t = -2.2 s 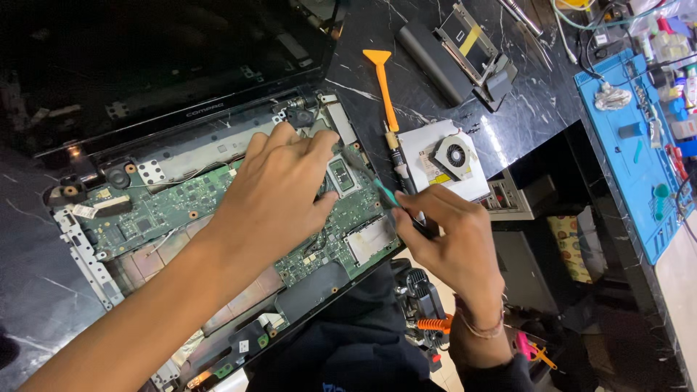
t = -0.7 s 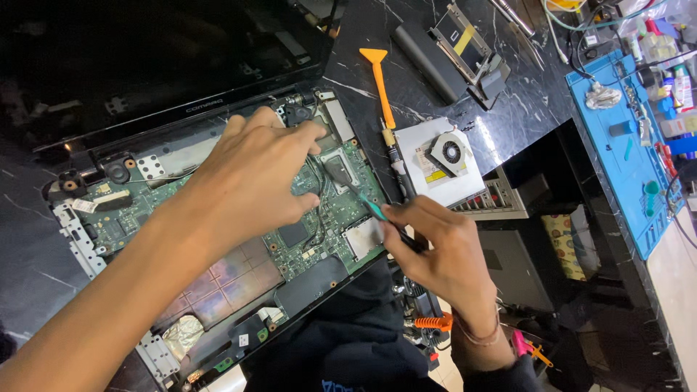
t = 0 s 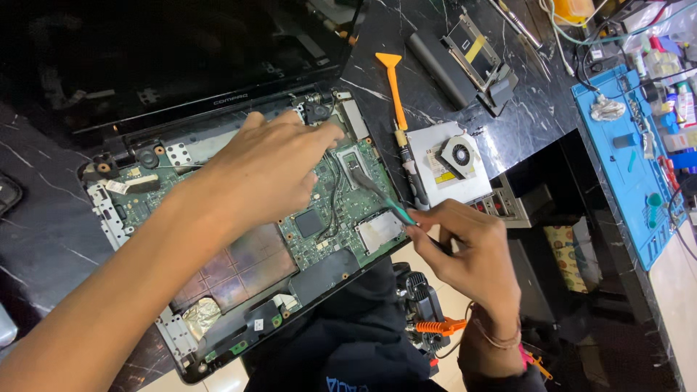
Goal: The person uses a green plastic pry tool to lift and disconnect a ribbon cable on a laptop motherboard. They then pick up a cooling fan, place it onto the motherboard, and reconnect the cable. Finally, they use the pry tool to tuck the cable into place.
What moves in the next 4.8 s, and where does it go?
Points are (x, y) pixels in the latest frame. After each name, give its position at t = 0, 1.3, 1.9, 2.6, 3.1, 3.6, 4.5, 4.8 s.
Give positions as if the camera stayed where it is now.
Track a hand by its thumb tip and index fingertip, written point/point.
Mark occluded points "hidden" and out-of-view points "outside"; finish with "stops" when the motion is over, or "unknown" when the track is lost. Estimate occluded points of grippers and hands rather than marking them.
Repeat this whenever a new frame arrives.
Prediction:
green-handled brush tool: (399, 211) (406, 166) (388, 143) (381, 151) (383, 148) (389, 149) (382, 159) (381, 152)
small black laptop speaker: (317, 111) hidden (324, 112) (322, 114) (322, 113) (311, 94) (316, 114) (313, 102)
left hand: (295, 171)/(329, 144) (293, 140)/(328, 130) (292, 131)/(318, 102) (294, 130)/(311, 114) (316, 129)/(312, 106) (295, 89)/(315, 78) (306, 96)/(334, 120) (294, 99)/(317, 93)
right hand: (409, 226)/(412, 229) (416, 182)/(412, 175) (393, 156)/(391, 153) (392, 159)/(390, 157) (392, 160)/(395, 157) (395, 171)/(385, 150) (384, 178)/(380, 154) (387, 169)/(382, 148)

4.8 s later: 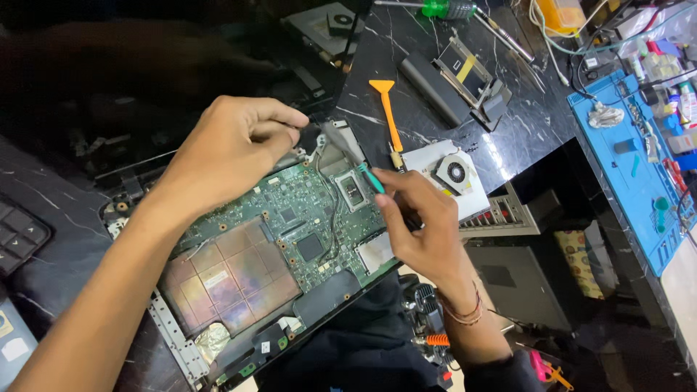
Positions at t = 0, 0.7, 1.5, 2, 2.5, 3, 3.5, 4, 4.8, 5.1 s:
green-handled brush tool: (372, 181) (381, 173) (384, 193) (378, 203) (370, 173) (365, 183) (369, 185) (366, 171) (370, 189) (374, 189)
small black laptop speaker: (308, 136) (307, 132) (305, 208) (293, 213) (293, 206) stops
left hand: (289, 137)/(311, 129) (293, 131)/(307, 126) (302, 210)/(324, 200) (270, 198)/(311, 201) (270, 179)/(299, 180) (268, 181)/(297, 171) (280, 183)/(318, 128) (281, 180)/(308, 116) (286, 184)/(305, 117) (287, 180)/(304, 115)
right hand: (380, 196)/(374, 176) (384, 188)/(381, 169) (398, 212)/(383, 188) (404, 226)/(390, 208) (390, 194)/(377, 171) (394, 203)/(372, 190) (396, 197)/(377, 188) (391, 180)/(373, 163) (403, 197)/(378, 192) (399, 204)/(382, 190)

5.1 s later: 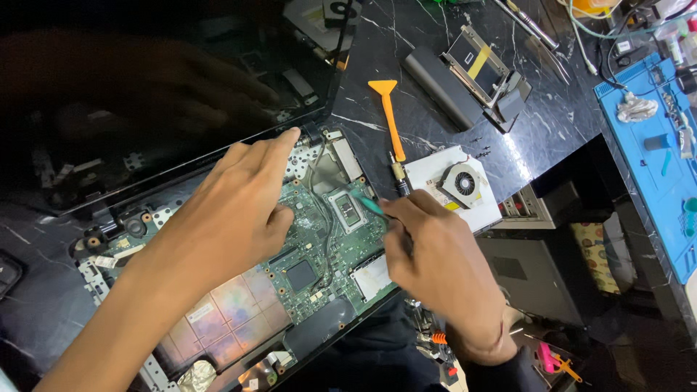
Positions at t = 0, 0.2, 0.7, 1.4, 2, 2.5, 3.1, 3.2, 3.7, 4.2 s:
green-handled brush tool: (371, 206) (372, 200) (366, 209) (334, 244) (302, 278) (341, 277) (334, 278) (333, 278) (327, 279) (327, 279)
silver laptop cooling fan: (462, 184) (462, 184) (462, 184) (462, 184) (462, 184) (462, 184) (462, 184) (462, 184) (468, 186) (400, 223)
left hand: (272, 206)/(289, 132) (272, 209)/(289, 134) (287, 196)/(302, 147) (252, 272)/(262, 259) (268, 346)/(264, 316) (331, 321)/(328, 321) (443, 251)/(445, 233) (462, 224)/(472, 201) (481, 209)/(474, 168) (394, 239)/(401, 204)
right hand: (396, 229)/(379, 210) (393, 227)/(380, 204) (391, 227)/(368, 230) (346, 279)/(339, 265) (329, 323)/(324, 303) (400, 304)/(393, 303) (483, 224)/(486, 217) (488, 215)/(500, 203) (491, 212)/(509, 204) (438, 252)/(459, 238)

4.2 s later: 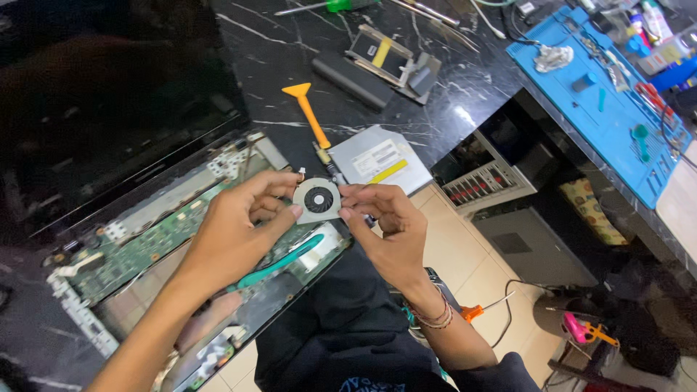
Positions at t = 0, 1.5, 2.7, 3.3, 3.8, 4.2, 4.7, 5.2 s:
green-handled brush tool: (272, 268) (337, 199) (315, 182) (297, 180) hidden hidden hidden hidden
silver laptop cooling fan: (318, 200) (274, 191) (276, 196) (269, 195) (250, 166) (249, 162) (244, 154) (250, 165)
left hand: (293, 206)/(299, 178) (263, 208)/(262, 179) (262, 215)/(268, 187) (249, 211)/(253, 192) (234, 182)/(237, 171) (239, 185)/(235, 180) (228, 178)/(215, 142) (231, 190)/(222, 146)
right hand: (341, 211)/(353, 195) (350, 219)/(348, 210) (331, 193)/(343, 215) (284, 189)/(275, 174) (252, 192)/(255, 148) (262, 175)/(260, 149) (289, 167)/(261, 145) (297, 179)/(264, 145)

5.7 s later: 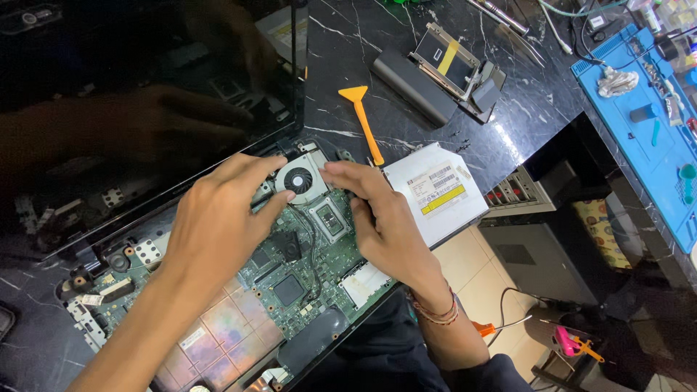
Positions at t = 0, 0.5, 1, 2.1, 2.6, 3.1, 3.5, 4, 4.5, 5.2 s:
left hand: (287, 196)/(282, 159) (285, 197)/(280, 164) (288, 195)/(282, 164) (281, 191)/(284, 159) (271, 185)/(278, 157) (276, 188)/(278, 157) (274, 182)/(281, 161) (271, 181)/(281, 160) (273, 183)/(284, 160) (281, 191)/(292, 158)
right hand: (361, 201)/(330, 167) (354, 209)/(321, 170) (344, 204)/(325, 195) (330, 194)/(327, 197) (328, 209)/(318, 195) (322, 198)/(318, 197) (322, 198)/(319, 196) (322, 199)/(319, 198) (331, 198)/(320, 197) (355, 189)/(334, 171)

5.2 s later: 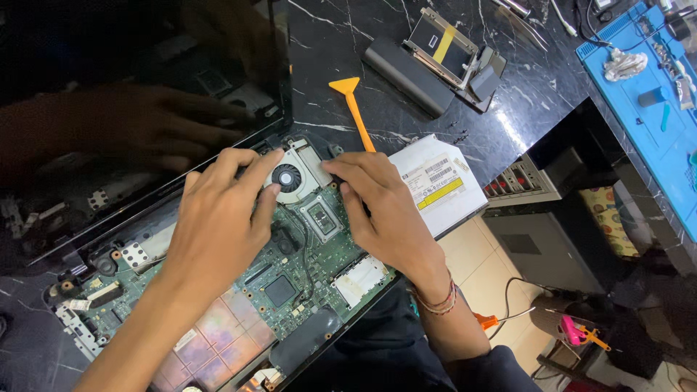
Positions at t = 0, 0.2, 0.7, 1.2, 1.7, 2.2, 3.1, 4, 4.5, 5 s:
left hand: (270, 189)/(281, 154) (253, 192)/(278, 157) (282, 195)/(285, 151) (280, 193)/(284, 155) (293, 199)/(276, 150) (289, 197)/(285, 153) (268, 175)/(285, 150) (283, 182)/(289, 152) (285, 188)/(288, 148) (288, 202)/(284, 171)
right hand: (345, 186)/(323, 167) (330, 183)/(308, 158) (319, 188)/(303, 163) (320, 183)/(305, 166) (318, 182)/(307, 173) (354, 184)/(325, 177) (355, 205)/(344, 194) (350, 199)/(326, 183) (355, 196)/(335, 187) (382, 205)/(357, 204)

